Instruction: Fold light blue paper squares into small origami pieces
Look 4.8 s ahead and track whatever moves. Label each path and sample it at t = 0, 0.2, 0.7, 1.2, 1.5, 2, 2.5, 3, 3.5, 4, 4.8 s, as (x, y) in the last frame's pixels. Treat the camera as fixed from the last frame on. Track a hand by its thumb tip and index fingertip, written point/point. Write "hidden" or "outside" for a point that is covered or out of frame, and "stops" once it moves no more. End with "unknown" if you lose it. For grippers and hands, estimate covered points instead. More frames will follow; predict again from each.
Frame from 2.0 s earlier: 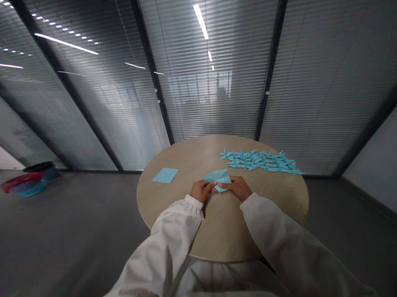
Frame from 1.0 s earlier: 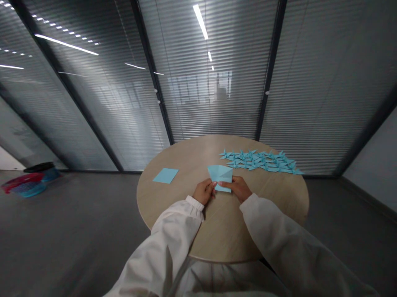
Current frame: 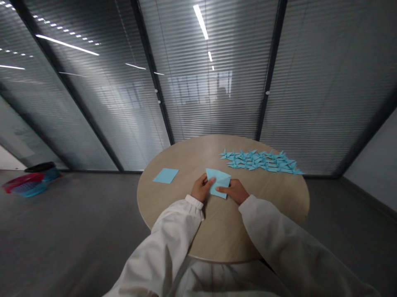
partly folded light blue paper: (219, 181) (216, 181) (217, 187) (216, 187) (215, 185) (212, 185) (213, 187) (213, 188) (216, 191) (216, 194) (216, 195)
right hand: (217, 189)/(217, 188) (217, 187)/(218, 185) (223, 177)/(223, 176) (223, 182)/(216, 179) (221, 184)/(213, 181) (221, 186)/(210, 181) (218, 184)/(218, 187) (217, 186)/(217, 188) (215, 190)/(216, 193) (214, 194)/(217, 196) (214, 195)/(219, 198)

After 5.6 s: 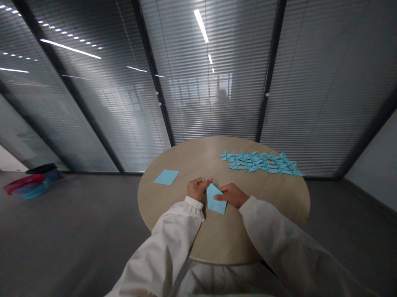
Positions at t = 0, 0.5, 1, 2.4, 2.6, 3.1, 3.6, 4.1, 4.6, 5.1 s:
left hand: (213, 178)/(210, 185) (210, 176)/(209, 186) (211, 178)/(210, 186) (220, 187)/(212, 188) (220, 188)/(211, 189) (219, 188)/(212, 188) (217, 184)/(212, 185) (215, 181)/(210, 182) (213, 179)/(209, 181) (208, 176)/(204, 182)

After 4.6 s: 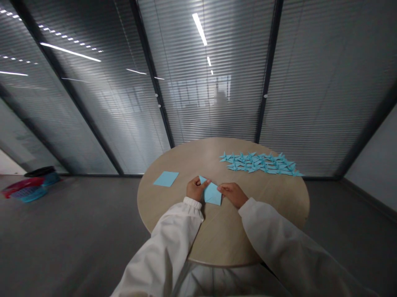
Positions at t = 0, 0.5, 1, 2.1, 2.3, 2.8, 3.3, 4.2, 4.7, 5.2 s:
partly folded light blue paper: (212, 193) (212, 193) (211, 193) (212, 190) (212, 190) (213, 190) (214, 190) (216, 182) (217, 180) (218, 179)
left hand: (212, 181)/(208, 182) (207, 178)/(204, 184) (203, 175)/(204, 180) (208, 177)/(206, 187) (208, 177)/(206, 188) (209, 179)/(207, 189) (212, 181)/(207, 192) (216, 183)/(216, 190) (217, 183)/(216, 190) (219, 187)/(215, 184)
right hand: (217, 188)/(222, 197) (218, 187)/(223, 196) (217, 188)/(224, 196) (219, 185)/(221, 193) (219, 186)/(221, 193) (219, 185)/(220, 192) (220, 184)/(221, 192) (223, 180)/(223, 187) (225, 179)/(224, 185) (226, 178)/(225, 185)

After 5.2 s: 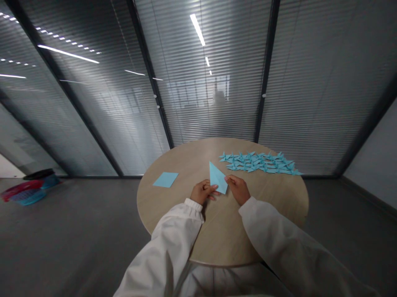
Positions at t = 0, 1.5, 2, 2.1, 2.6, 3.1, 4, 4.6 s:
partly folded light blue paper: (218, 179) (212, 181) (217, 188) (219, 189) (216, 187) (210, 190) (213, 193) (215, 197)
left hand: (219, 187)/(215, 184) (203, 177)/(206, 182) (215, 186)/(216, 185) (214, 184)/(213, 189) (208, 178)/(209, 182) (205, 176)/(207, 182) (213, 183)/(209, 183) (217, 187)/(214, 184)
right hand: (226, 178)/(225, 185) (219, 185)/(219, 192) (223, 184)/(224, 177) (225, 184)/(223, 177) (223, 180)/(220, 174) (222, 187)/(212, 185) (221, 185)/(218, 181) (218, 193)/(221, 198)

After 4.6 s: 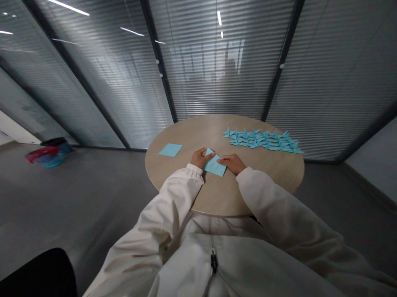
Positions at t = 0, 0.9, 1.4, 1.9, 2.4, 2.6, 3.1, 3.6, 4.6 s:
left hand: (217, 155)/(214, 153) (212, 150)/(212, 154) (214, 152)/(213, 155) (218, 158)/(214, 158) (219, 159)/(215, 152) (217, 157)/(213, 150) (214, 153)/(209, 149) (212, 153)/(208, 150) (220, 160)/(218, 163)
right hand: (217, 161)/(220, 166) (216, 163)/(219, 168) (216, 164)/(218, 168) (215, 163)/(217, 168) (216, 163)/(219, 168) (217, 161)/(217, 166) (218, 161)/(217, 163) (223, 156)/(221, 157) (223, 154)/(222, 156)

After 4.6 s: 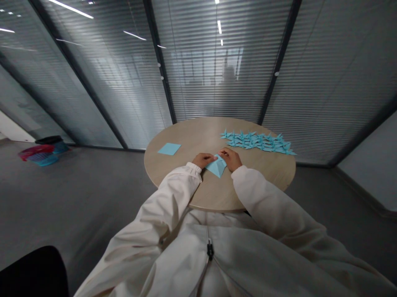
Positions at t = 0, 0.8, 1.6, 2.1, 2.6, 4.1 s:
partly folded light blue paper: (216, 167) (211, 154) (215, 154) (215, 155) (216, 156) (223, 149)
left hand: (217, 159)/(215, 162) (208, 149)/(206, 156) (215, 157)/(213, 156) (217, 159)/(217, 159) stops
right hand: (220, 153)/(219, 155) (220, 160)/(211, 155) (217, 156)/(220, 157) (218, 157)/(222, 150) (217, 158)/(219, 154) (225, 149)/(226, 149)

